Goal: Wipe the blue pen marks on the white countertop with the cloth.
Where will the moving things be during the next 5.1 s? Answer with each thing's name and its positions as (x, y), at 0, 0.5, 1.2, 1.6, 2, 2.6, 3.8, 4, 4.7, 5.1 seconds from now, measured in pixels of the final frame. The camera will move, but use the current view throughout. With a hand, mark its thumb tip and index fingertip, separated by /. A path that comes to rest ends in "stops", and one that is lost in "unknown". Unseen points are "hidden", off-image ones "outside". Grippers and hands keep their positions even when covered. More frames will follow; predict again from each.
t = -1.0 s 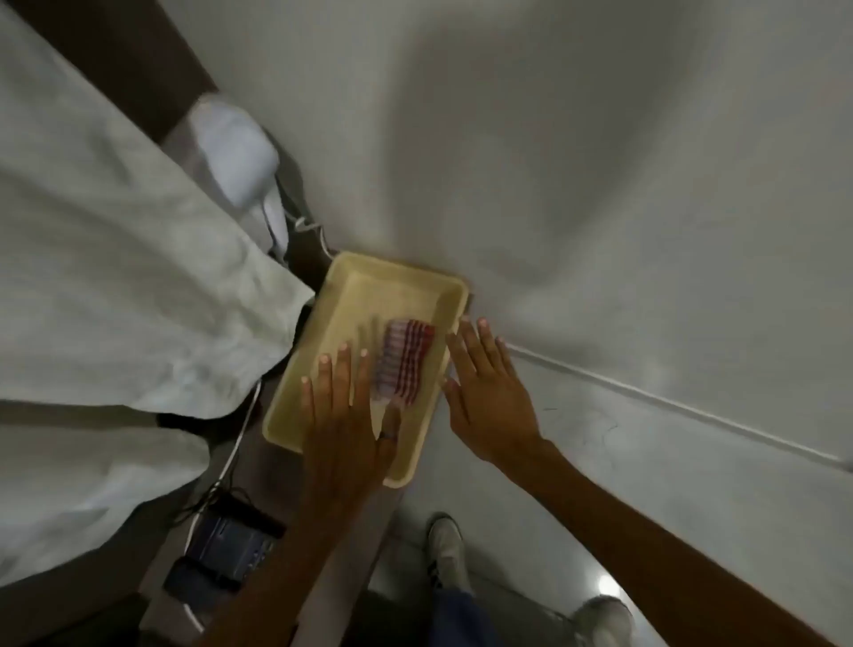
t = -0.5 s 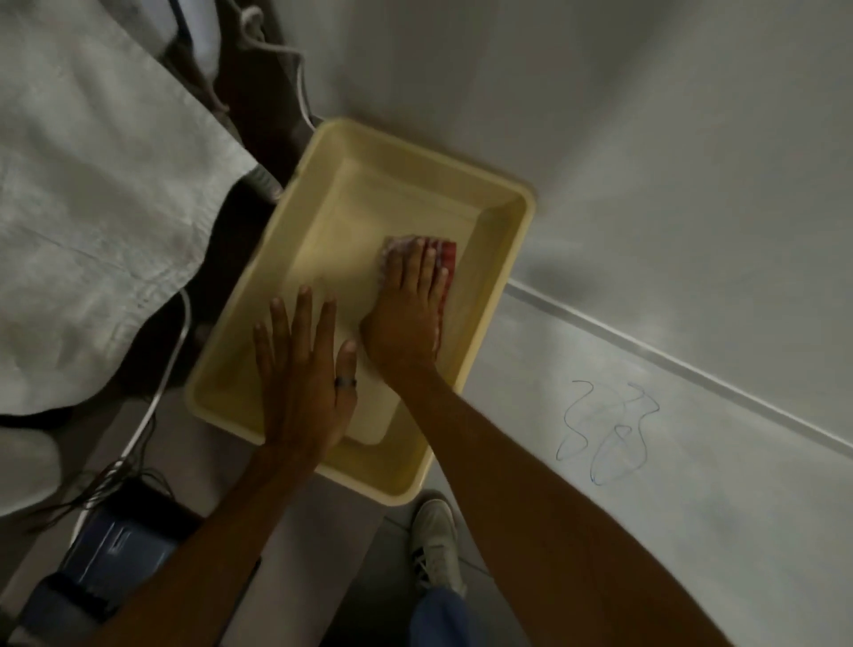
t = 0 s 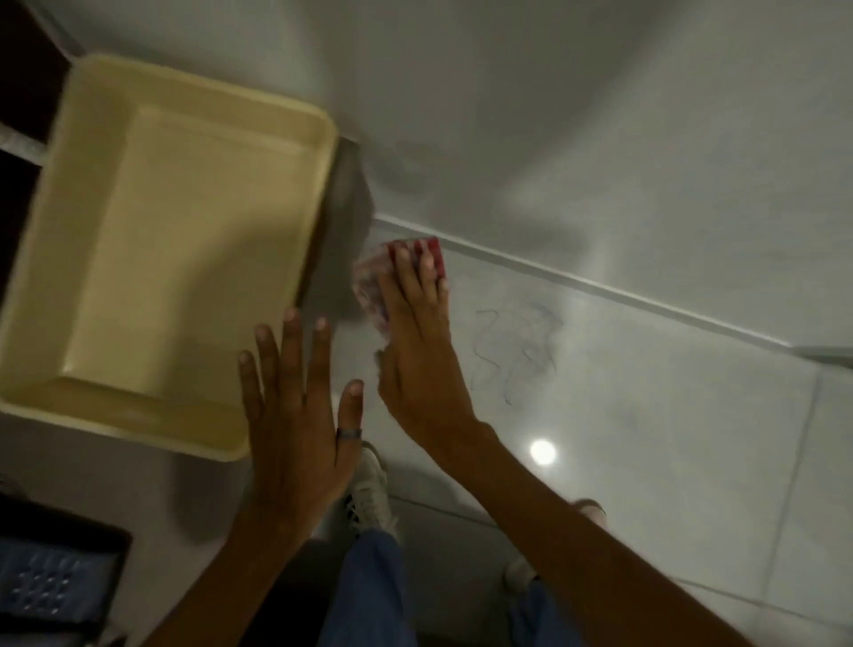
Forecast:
red and white checkered cloth: (397, 283) (559, 414) (527, 389) (556, 360) (521, 381) (574, 343) (490, 318) (493, 320) (491, 340) (566, 362)
left hand: (352, 376)/(307, 315) (474, 419)/(458, 379) (452, 367)/(446, 337) stops
right hand: (387, 341)/(396, 264) (534, 430)/(554, 394) (504, 403)/(515, 375) (534, 361)/(549, 338) (505, 399)/(508, 371) (552, 340)/(572, 320) (479, 328)/(480, 300) (477, 335)/(480, 306) (476, 355)/(478, 327) (543, 363)/(564, 343)

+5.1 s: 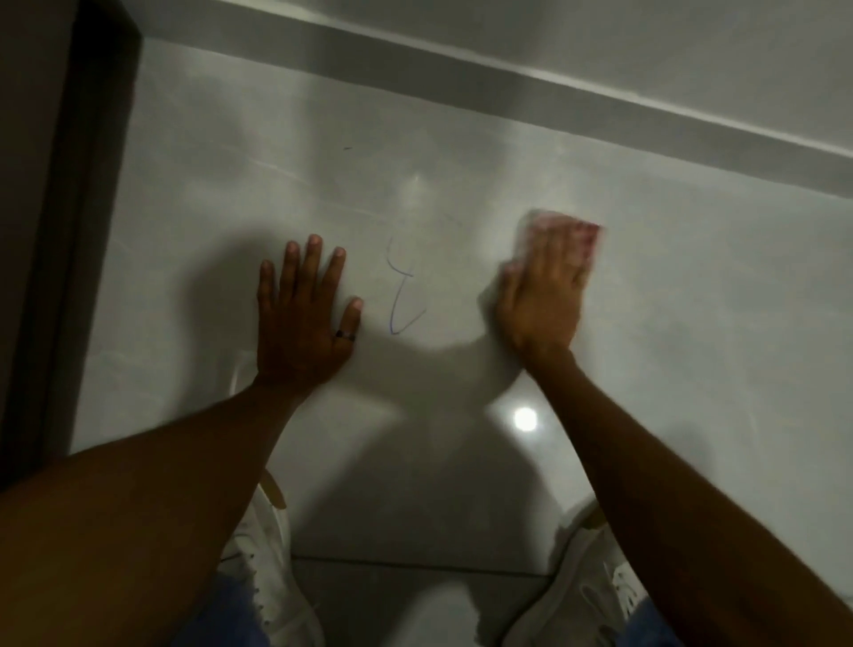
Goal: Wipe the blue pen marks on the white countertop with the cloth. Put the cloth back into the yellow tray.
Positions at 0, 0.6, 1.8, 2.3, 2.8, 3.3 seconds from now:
red and white checkered cloth: (558, 248) (448, 278) (450, 200) (539, 200) (423, 349) hidden
left hand: (351, 296)/(329, 242) (351, 296)/(329, 242) (349, 296)/(331, 243) (350, 297)/(331, 247) (343, 301)/(379, 361) unknown
right hand: (515, 263)/(548, 224) (423, 315)/(424, 266) (415, 223)/(437, 174) (510, 228)/(520, 176) (431, 310)/(404, 283) unknown

